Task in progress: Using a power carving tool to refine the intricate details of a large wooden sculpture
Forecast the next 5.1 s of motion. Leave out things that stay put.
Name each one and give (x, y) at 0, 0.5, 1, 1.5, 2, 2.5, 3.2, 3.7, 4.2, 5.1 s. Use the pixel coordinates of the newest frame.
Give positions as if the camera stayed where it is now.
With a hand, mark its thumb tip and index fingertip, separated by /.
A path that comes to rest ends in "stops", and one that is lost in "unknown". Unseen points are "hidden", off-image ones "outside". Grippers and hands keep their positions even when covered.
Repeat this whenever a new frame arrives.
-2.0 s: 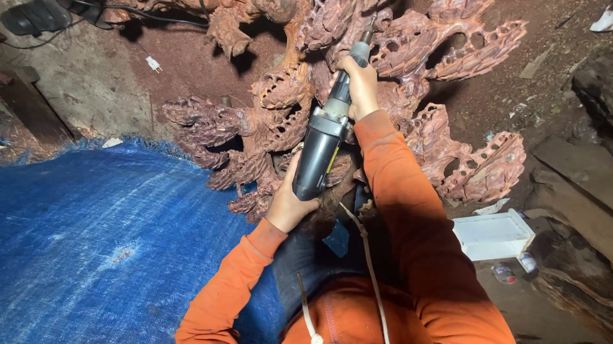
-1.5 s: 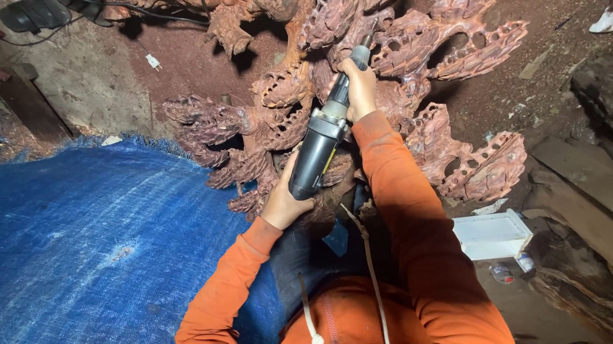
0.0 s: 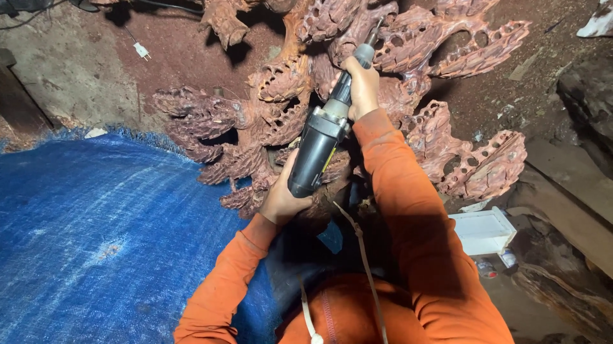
left hand: (313, 197)/(301, 148) (316, 203)/(305, 151) (319, 210)/(303, 157) (334, 214)/(305, 166) (314, 287)/(297, 232) (310, 343)/(293, 293) outside/(297, 296) (313, 329)/(305, 275) (312, 322)/(304, 271) (243, 331)/(235, 288)
right hand: (345, 63)/(348, 63) (344, 68)/(347, 63) (340, 70)/(347, 64) (326, 77)/(340, 70) (332, 139)/(336, 133) (328, 212)/(329, 206) (335, 220)/(336, 220) (366, 208)/(365, 206) (364, 203)/(361, 201) (403, 203)/(419, 175)

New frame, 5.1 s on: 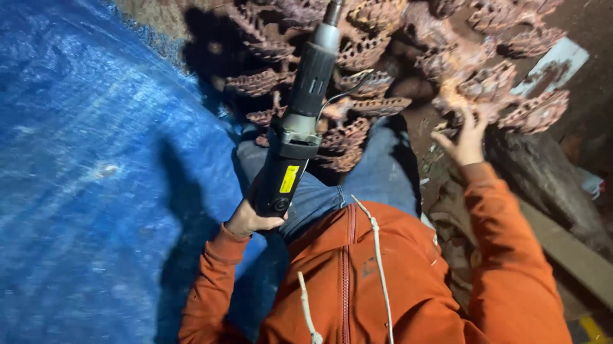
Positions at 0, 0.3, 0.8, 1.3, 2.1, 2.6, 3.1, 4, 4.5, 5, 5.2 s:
left hand: (279, 223)/(278, 174) (243, 211)/(250, 161) (249, 196)/(260, 147) (268, 194)/(282, 149) (310, 187)/(326, 148) (313, 173)/(329, 134) (318, 156)/(335, 119) (331, 138)/(344, 103) (331, 139)/(347, 101) (335, 138)/(350, 100) (321, 129)/(345, 100)
right hand: (433, 136)/(462, 105) (436, 132)/(464, 101) (419, 133)/(453, 100) (417, 140)/(462, 111) (403, 111)/(400, 112) (408, 106)/(404, 107) (419, 100)/(415, 103) (425, 93)/(420, 95) stops

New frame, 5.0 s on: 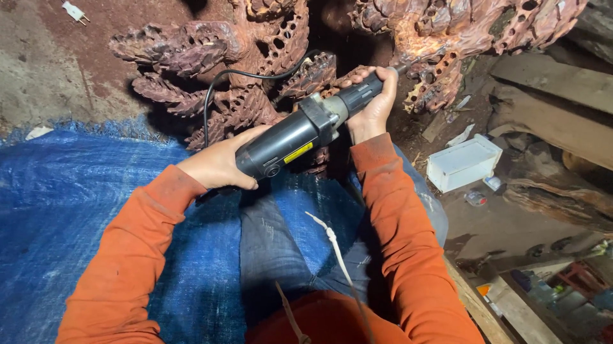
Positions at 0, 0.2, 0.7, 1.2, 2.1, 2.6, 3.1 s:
left hand: (270, 191)/(280, 127) (250, 187)/(273, 131) (260, 200)/(279, 145) (279, 213)/(280, 154) (284, 219)/(288, 169) stops
right hand: (380, 67)/(377, 70) (378, 68)/(375, 71) (372, 73)/(369, 71) (362, 76)/(359, 76) (354, 94)/(358, 89) (356, 95)/(363, 89) (357, 99)/(363, 93)

